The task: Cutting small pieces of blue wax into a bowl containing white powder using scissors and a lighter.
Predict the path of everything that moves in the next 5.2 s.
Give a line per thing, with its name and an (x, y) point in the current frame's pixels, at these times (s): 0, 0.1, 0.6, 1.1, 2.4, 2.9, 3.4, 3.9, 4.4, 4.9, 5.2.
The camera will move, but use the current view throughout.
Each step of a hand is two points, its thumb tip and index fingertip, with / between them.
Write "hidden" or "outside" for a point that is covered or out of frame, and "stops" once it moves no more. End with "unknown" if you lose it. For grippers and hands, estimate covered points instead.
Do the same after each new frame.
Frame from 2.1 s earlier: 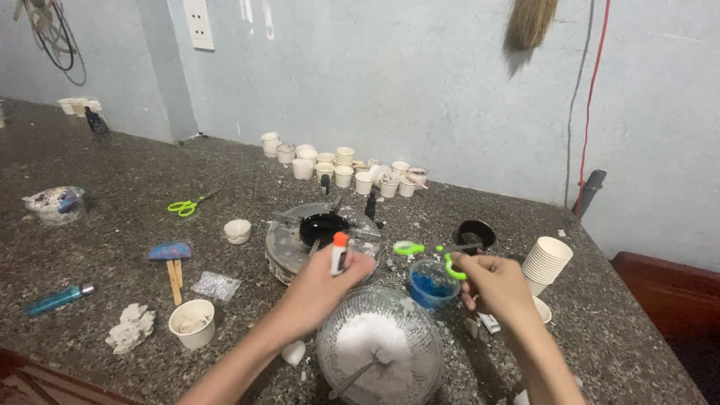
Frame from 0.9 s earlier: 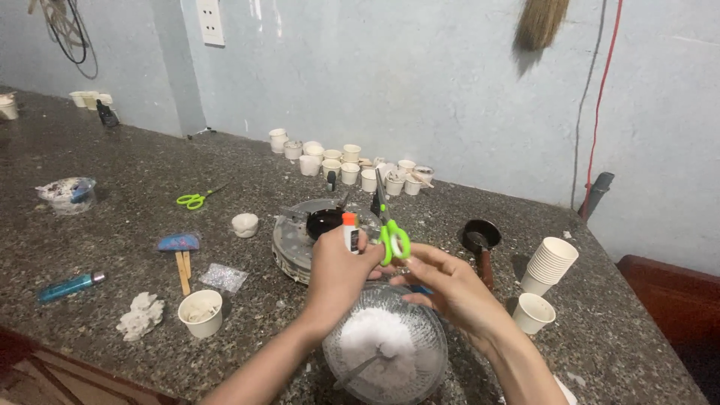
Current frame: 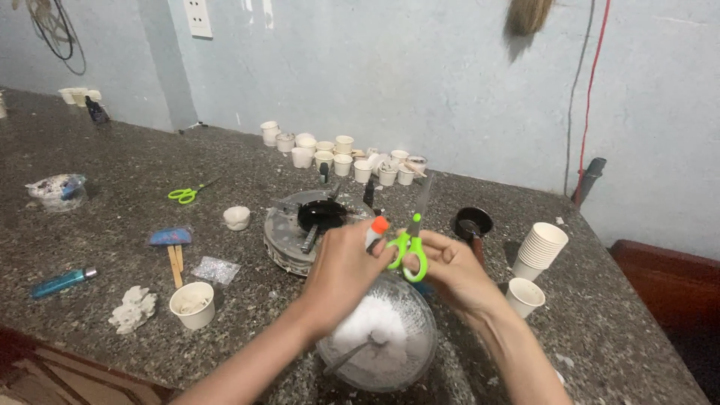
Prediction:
green-handled scissors: (413, 240) (424, 224) (474, 218) (489, 267) hidden (477, 286) (412, 240) (344, 214) (347, 211) stops
lighter with orange top: (375, 234) (384, 218) (390, 182) (368, 214) (404, 232) (398, 229) (310, 207) hidden hidden hidden hidden
clear plastic cup of blue wax: (424, 287) (424, 287) (424, 287) (424, 287) (444, 277) (444, 277) (431, 278) stops
small piece of blue wax: hidden hidden hidden hidden hidden hidden (382, 213) (318, 185) (322, 179) stops
left hand: (394, 259)/(379, 269) (406, 244)/(387, 252) (409, 219)/(400, 219) (370, 228)/(368, 230) (413, 255)/(414, 253) (401, 243)/(406, 252) (309, 187)/(321, 222) (288, 185)/(293, 215) (296, 184)/(301, 217) (313, 184)/(314, 219) (311, 180)/(312, 219)
right hand: (401, 258)/(401, 232) (414, 246)/(412, 222) (465, 245)/(470, 222) (499, 289)/(498, 267) (484, 281)/(477, 268) (489, 288)/(484, 279) (419, 258)/(416, 245) (348, 232)/(349, 220) (348, 228)/(351, 216) stops

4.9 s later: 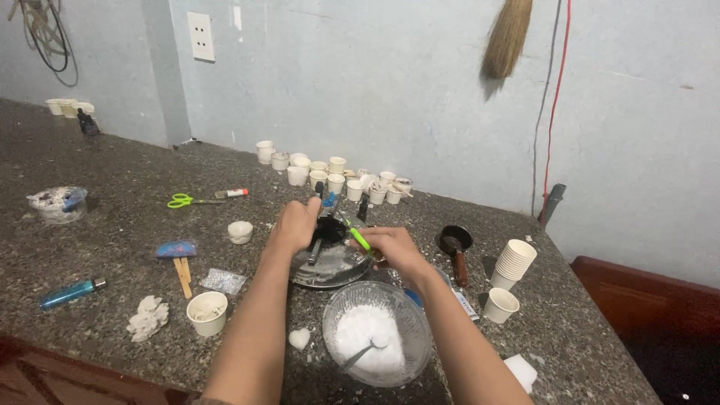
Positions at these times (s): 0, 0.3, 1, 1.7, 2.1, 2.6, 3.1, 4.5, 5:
green-handled scissors: (352, 230) (352, 230) (359, 229) (354, 235) (381, 228) (395, 226) (404, 212) (400, 196) (397, 213)
lighter with orange top: hidden hidden (273, 190) (244, 276) (262, 312) (118, 281) (118, 302) stops
lighter with orange top: (233, 194) (233, 194) (233, 194) (233, 194) (233, 194) (233, 194) (233, 194) (248, 115) (327, 201)
left hand: (315, 204)/(315, 236) (313, 201)/(313, 236) (265, 167)/(284, 215) (266, 268)/(252, 290) (262, 321)/(265, 308) (125, 281)/(114, 281) (167, 221)/(158, 215) (243, 119)/(248, 116) (321, 178)/(332, 213)
right hand: (348, 244)/(352, 236) (348, 243)/(352, 236) (357, 240)/(362, 238) (358, 243)/(364, 249) (382, 234)/(388, 243) (399, 232)/(398, 235) (409, 220)/(408, 218) (408, 201)/(404, 193) (401, 229)/(397, 218)

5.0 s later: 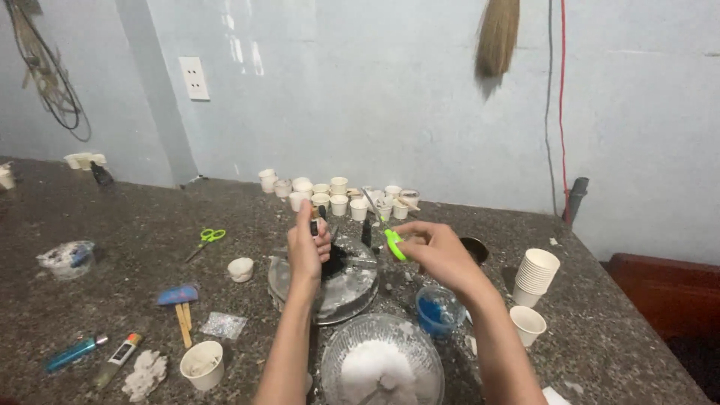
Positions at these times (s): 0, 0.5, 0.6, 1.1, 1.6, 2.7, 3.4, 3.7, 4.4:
green-handled scissors: (387, 232) (400, 262) (397, 266) (434, 257) (449, 247) (491, 324) (466, 335) (463, 331) (465, 327)
lighter with orange top: (314, 225) (319, 251) (322, 250) (290, 262) (133, 255) (410, 267) (414, 274) (410, 272) (400, 269)
left hand: (306, 202)/(322, 236) (315, 235)/(311, 278) (317, 231)/(317, 276) (283, 236)/(290, 278) (124, 228)/(156, 271) (415, 289)/(411, 289) (425, 298)/(417, 295) (419, 299)/(413, 294) (412, 302)/(408, 293)
right hand: (391, 251)/(390, 237) (408, 279)/(399, 261) (402, 282)/(394, 265) (437, 282)/(432, 261) (454, 273)/(454, 248) (514, 337)/(498, 320) (476, 339)/(477, 325) (485, 330)/(482, 319) (485, 334)/(479, 321)

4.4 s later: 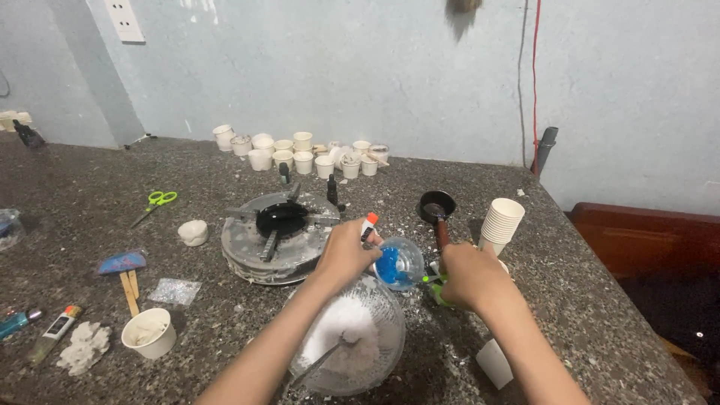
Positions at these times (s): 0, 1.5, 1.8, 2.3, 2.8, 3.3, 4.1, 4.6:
green-handled scissors: (433, 282) (416, 274) (418, 274) (418, 275) (417, 273) (427, 270) (410, 272) (409, 269)
lighter with orange top: (368, 228) (385, 238) (376, 233) (368, 230) (366, 228) (355, 226) (367, 227) (363, 229)
left hand: (380, 261)/(376, 252) (386, 266)/(387, 261) (378, 267)/(380, 259) (373, 260)/(372, 252) (375, 258)/(374, 247) (367, 253)/(364, 244) (371, 260)/(373, 250) (373, 261)/(371, 250)
right hand: (452, 289)/(448, 277) (427, 280)/(424, 281) (429, 279)/(426, 281) (434, 286)/(426, 274) (423, 283)/(422, 271) (435, 284)/(436, 271) (425, 281)/(422, 272) (414, 275)/(416, 273)

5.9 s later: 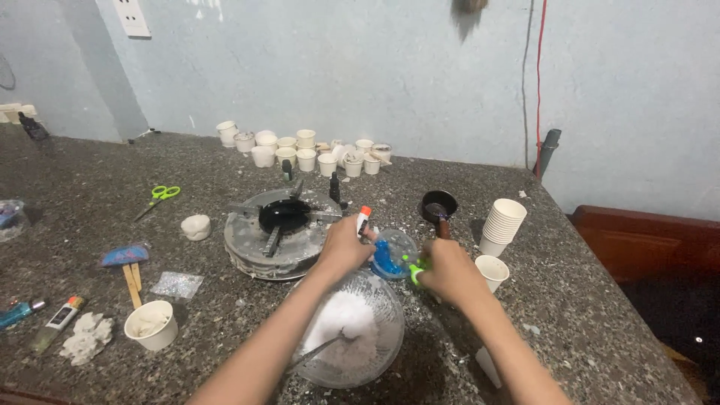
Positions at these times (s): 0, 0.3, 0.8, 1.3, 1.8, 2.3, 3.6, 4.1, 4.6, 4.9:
green-handled scissors: (412, 266) (421, 263) (411, 270) (408, 276) (407, 270) (411, 269) (313, 223) (307, 221) stops
clear plastic cup of blue wax: (394, 254) (389, 254) (391, 255) (396, 257) (393, 257) (388, 257) (379, 254) stops
small piece of blue wax: hidden hidden hidden hidden hidden (386, 240) (288, 191) (281, 189) stops
left hand: (370, 252)/(371, 242) (365, 254)/(363, 242) (368, 254)/(368, 243) (378, 259)/(379, 249) (373, 257)/(375, 248) (366, 250)/(366, 244) (261, 192)/(268, 228) (260, 188)/(265, 229) (254, 190)/(264, 229) (256, 195)/(264, 230)
right hand: (422, 282)/(423, 269) (430, 276)/(431, 267) (416, 284)/(419, 279) (410, 284)/(419, 287) (412, 278)/(416, 274) (413, 289)/(422, 275) (315, 244)/(327, 225) (309, 242)/(323, 224) stops

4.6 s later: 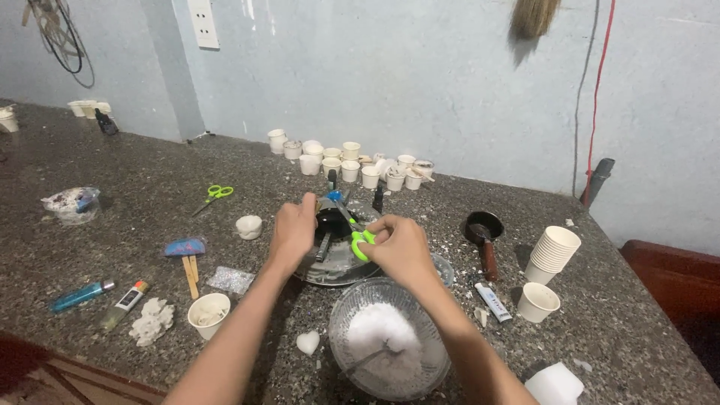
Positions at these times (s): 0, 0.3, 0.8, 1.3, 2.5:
green-handled scissors: (357, 231) (354, 232) (358, 228) (356, 232) (488, 288)
lighter with orange top: hidden hidden (272, 205) (261, 222) hidden
small piece of blue wax: (334, 196) (332, 197) (337, 194) (343, 231) (343, 231)
left hand: (308, 198)/(315, 236) (309, 202)/(313, 237) (256, 188)/(282, 233) (245, 194)/(282, 251) (294, 315)/(267, 313)
right hand: (358, 253)/(370, 237) (356, 255)/(369, 237) (358, 249)/(369, 236) (366, 244)/(374, 235) (489, 298)/(503, 290)

